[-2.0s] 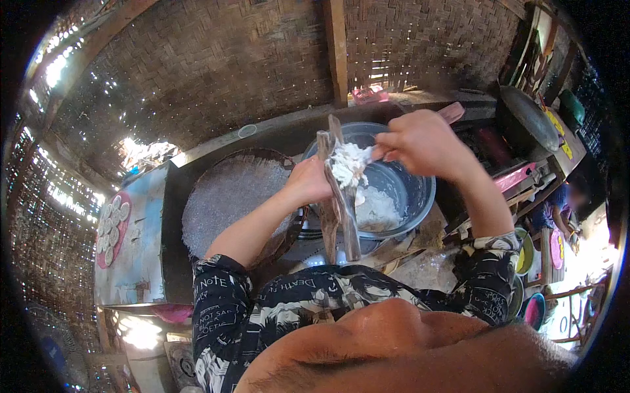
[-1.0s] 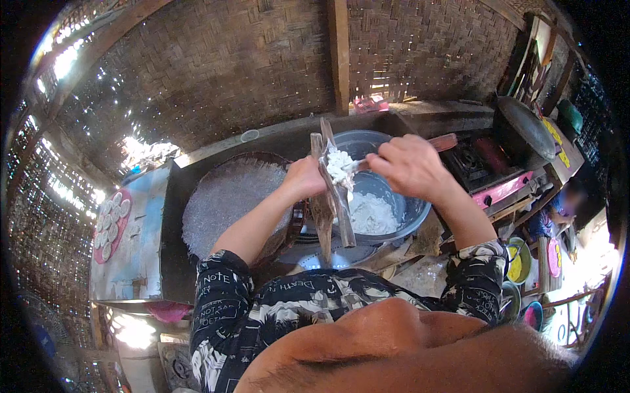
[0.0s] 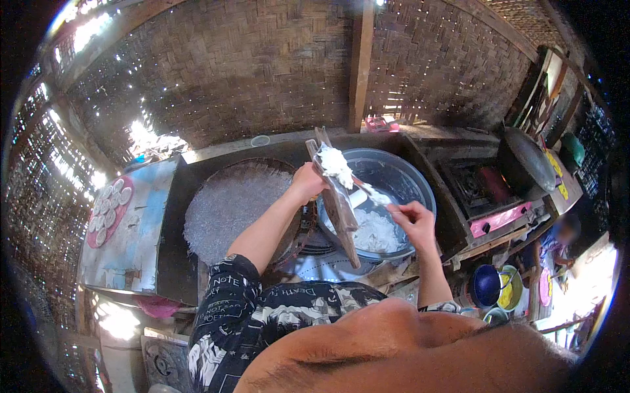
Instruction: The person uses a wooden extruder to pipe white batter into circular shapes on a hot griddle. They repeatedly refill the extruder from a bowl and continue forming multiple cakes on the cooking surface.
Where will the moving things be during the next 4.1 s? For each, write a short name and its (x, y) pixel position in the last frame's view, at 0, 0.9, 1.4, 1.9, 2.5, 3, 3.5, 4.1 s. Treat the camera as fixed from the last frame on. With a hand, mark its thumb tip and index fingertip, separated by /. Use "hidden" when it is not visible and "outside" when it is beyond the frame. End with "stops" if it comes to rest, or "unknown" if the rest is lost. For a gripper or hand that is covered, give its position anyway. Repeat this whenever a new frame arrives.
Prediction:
wooden extruder handle with copper barrel: (332, 177) (338, 181) (318, 171) (233, 161) (228, 216) (230, 214) (226, 212) (223, 224)
wooden extruder handle with white plunger: (337, 214) (338, 218) (332, 213) (296, 206) (281, 189) (230, 202) (247, 196) (228, 186)
wooden-handled spatula: (384, 200) (381, 201) (390, 199) (398, 235) stops
left hand: (333, 175)/(332, 169) (336, 177)/(335, 173) (330, 183)/(334, 166) (263, 180)/(265, 161) (238, 226)/(236, 196) (244, 236)/(237, 200) (235, 236)/(226, 193) (175, 172)/(178, 144)
right hand: (393, 214)/(396, 211) (384, 209)/(392, 205) (400, 211)/(402, 210) (348, 205)/(325, 215) (269, 230)/(287, 152) (255, 253)/(221, 212) (268, 247)/(254, 228) (274, 186)/(256, 223)

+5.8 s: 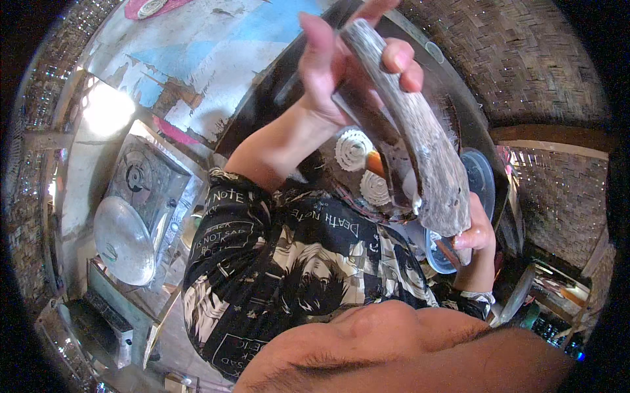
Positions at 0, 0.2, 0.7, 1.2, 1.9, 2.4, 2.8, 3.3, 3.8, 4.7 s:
wooden extruder handle with copper barrel: (392, 162) (405, 144) (387, 117) (380, 108) (409, 113) (402, 104) (378, 86) (374, 89) (390, 88) (386, 77)
wooden extruder handle with white plunger: (431, 152) (442, 141) (434, 117) (427, 120) (448, 133) (462, 109) (408, 76) (401, 75) (421, 79) (418, 76)
left hand: (275, 17)/outside (307, 13)/outside outside/(396, 4) (332, 95)/(339, 104) (336, 181)/(344, 149) outside outside outside outside outside
right hand: (454, 241)/(429, 192) (460, 237)/(441, 185) (442, 205)/(419, 152) (436, 190)/(412, 143) (453, 195)/(425, 151) (477, 160)/(418, 123) (439, 97)/(407, 110) (439, 115)/(410, 124) (455, 138)/(433, 136) (440, 130)/(433, 126)

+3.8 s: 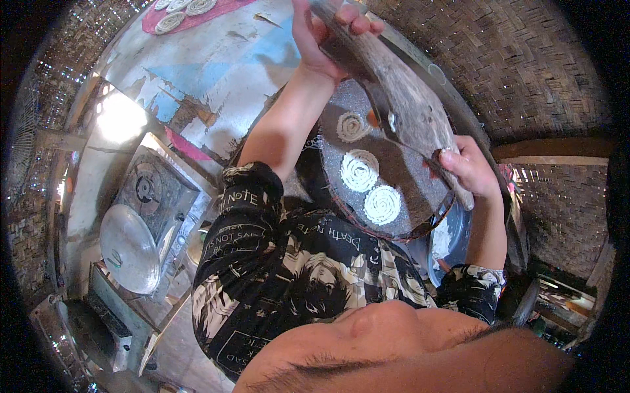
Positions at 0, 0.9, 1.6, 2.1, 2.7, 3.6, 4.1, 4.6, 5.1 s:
wooden extruder handle with copper barrel: (382, 113) (379, 103) (340, 84) (343, 86) (379, 98) (426, 179) (425, 174) (429, 180) (435, 190)
wooden extruder handle with white plunger: (408, 103) (407, 100) (376, 83) (375, 86) (413, 103) (446, 179) (444, 176) (449, 181) (455, 193)
left hand: outside outside (305, 62)/(330, 74) (308, 91)/(321, 94) (339, 141)/(332, 131) (421, 63)/(456, 85) (413, 66)/(447, 83) (406, 48)/(456, 75) (408, 48)/(464, 82)
right hand: (443, 155)/(426, 155) (430, 149)/(426, 147) (397, 121)/(384, 129) (396, 126)/(381, 132) (430, 146)/(408, 148) (459, 199)/(438, 205) (453, 199)/(436, 216) (456, 209)/(441, 224) (460, 219)/(449, 234)

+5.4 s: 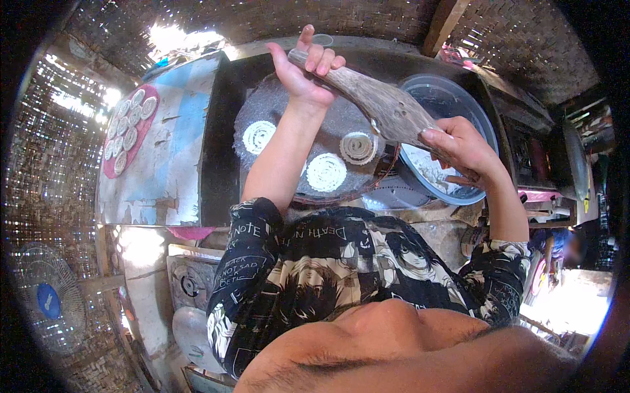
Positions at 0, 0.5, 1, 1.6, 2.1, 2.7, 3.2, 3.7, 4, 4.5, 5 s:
wooden extruder handle with copper barrel: (371, 123) (338, 114) (320, 88) (335, 89) (349, 93) (358, 94) (355, 90) (368, 150) (390, 139) (322, 89) (202, 169)
wooden extruder handle with white plunger: (392, 110) (358, 103) (345, 78) (359, 83) (375, 90) (382, 91) (381, 84) (423, 181) (486, 170) (438, 116) (315, 176)
wooden-handled spatula: (457, 180) (457, 180) (457, 180) (457, 180) (457, 180) (457, 180) (457, 180) (457, 180) (453, 180) (448, 179) (456, 197)
left hand: (262, 45)/(310, 28) (231, 44)/(277, 24) (298, 79)/(324, 95) (312, 115)/(336, 127) (355, 149)/(356, 146) (358, 187)/(357, 150) (357, 120)/(346, 86) (411, 163)/(418, 150) (381, 149)/(381, 125) (351, 88)/(357, 70) (202, 171)/(222, 141)
right hand: (423, 132)/(430, 151) (389, 123)/(397, 140) (373, 100)/(378, 123) (385, 106)/(386, 127) (401, 113)/(394, 131) (409, 118)/(401, 131) (406, 117)/(391, 135) (390, 166)/(393, 136) (490, 128)/(504, 96) (437, 148)/(444, 133) (453, 197)/(453, 194)

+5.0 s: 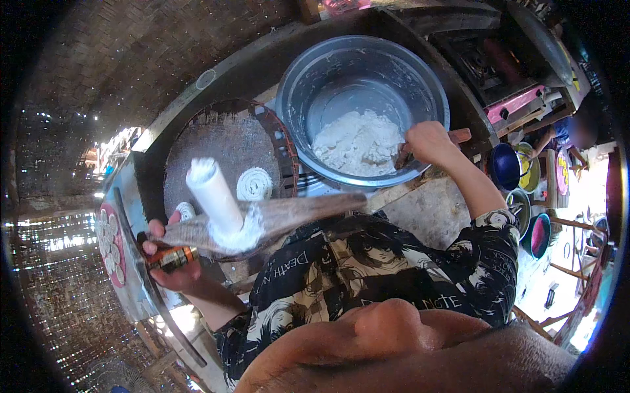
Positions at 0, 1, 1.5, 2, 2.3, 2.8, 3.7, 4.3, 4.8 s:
wooden extruder handle with copper barrel: (150, 275) (284, 146) (306, 126) (303, 110) (297, 115) (314, 111) (325, 105) (285, 98) (231, 108)
wooden extruder handle with white plunger: (241, 224) (302, 175) (311, 167) (315, 154) (315, 155) (347, 152) (346, 154) (323, 147) (298, 151)
wooden-handled spatula: (418, 145) (392, 100) (372, 93) (387, 78) (386, 73) (381, 88) (361, 82) (367, 107) (409, 97)
left hand: (151, 277)/(151, 246) (288, 152)/(264, 125) (310, 119)/(292, 107) (308, 114)/(293, 93) (313, 108)/(295, 97) (319, 105)/(312, 84) (324, 105)/(316, 89) (308, 106)/(303, 82) (246, 107)/(250, 90)
right hand: (415, 148)/(415, 143) (415, 104)/(408, 109) (330, 127)/(330, 123) (390, 83)/(394, 72) (327, 122)/(335, 115) (381, 97)/(384, 94) (361, 87)/(370, 82) (370, 106)/(374, 98) (399, 96)/(407, 94)

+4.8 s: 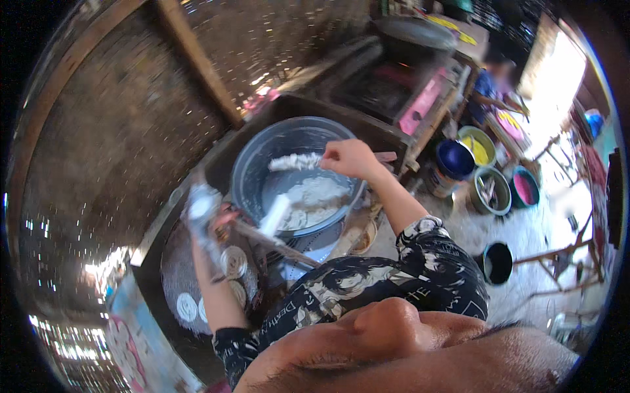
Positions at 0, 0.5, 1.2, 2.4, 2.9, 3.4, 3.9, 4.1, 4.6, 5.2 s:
wooden extruder handle with copper barrel: (202, 216) (184, 234) (203, 245) (196, 308) (211, 252) (206, 257) (190, 276) (187, 269) (189, 274) (173, 285)
wooden extruder handle with white plunger: (264, 238) (262, 224) (231, 215) (187, 260) (201, 219) (196, 231) (182, 253) (181, 248) (184, 254) (175, 261)
wooden-handled spatula: (330, 160) (357, 192) (357, 192) (357, 192) (357, 192) (357, 192) (357, 192) (357, 192) (357, 192) hidden
left hand: (212, 212)/(212, 199) (207, 233)/(189, 195) (228, 260)/(208, 227) (133, 318)/(104, 218) (136, 243)/(138, 225) (137, 266)/(140, 254) (120, 288)/(124, 276) (121, 283)/(126, 269) (123, 287)/(126, 276) (108, 291)/(108, 266)
right hand: (321, 163)/(328, 158) (285, 184)/(243, 227) (257, 257)/(225, 198) (268, 267)/(250, 295) (226, 206)/(240, 230) (227, 226)/(236, 227) (231, 251)/(239, 243) (227, 245)/(235, 235) (232, 251)/(240, 238) (215, 269)/(205, 248)

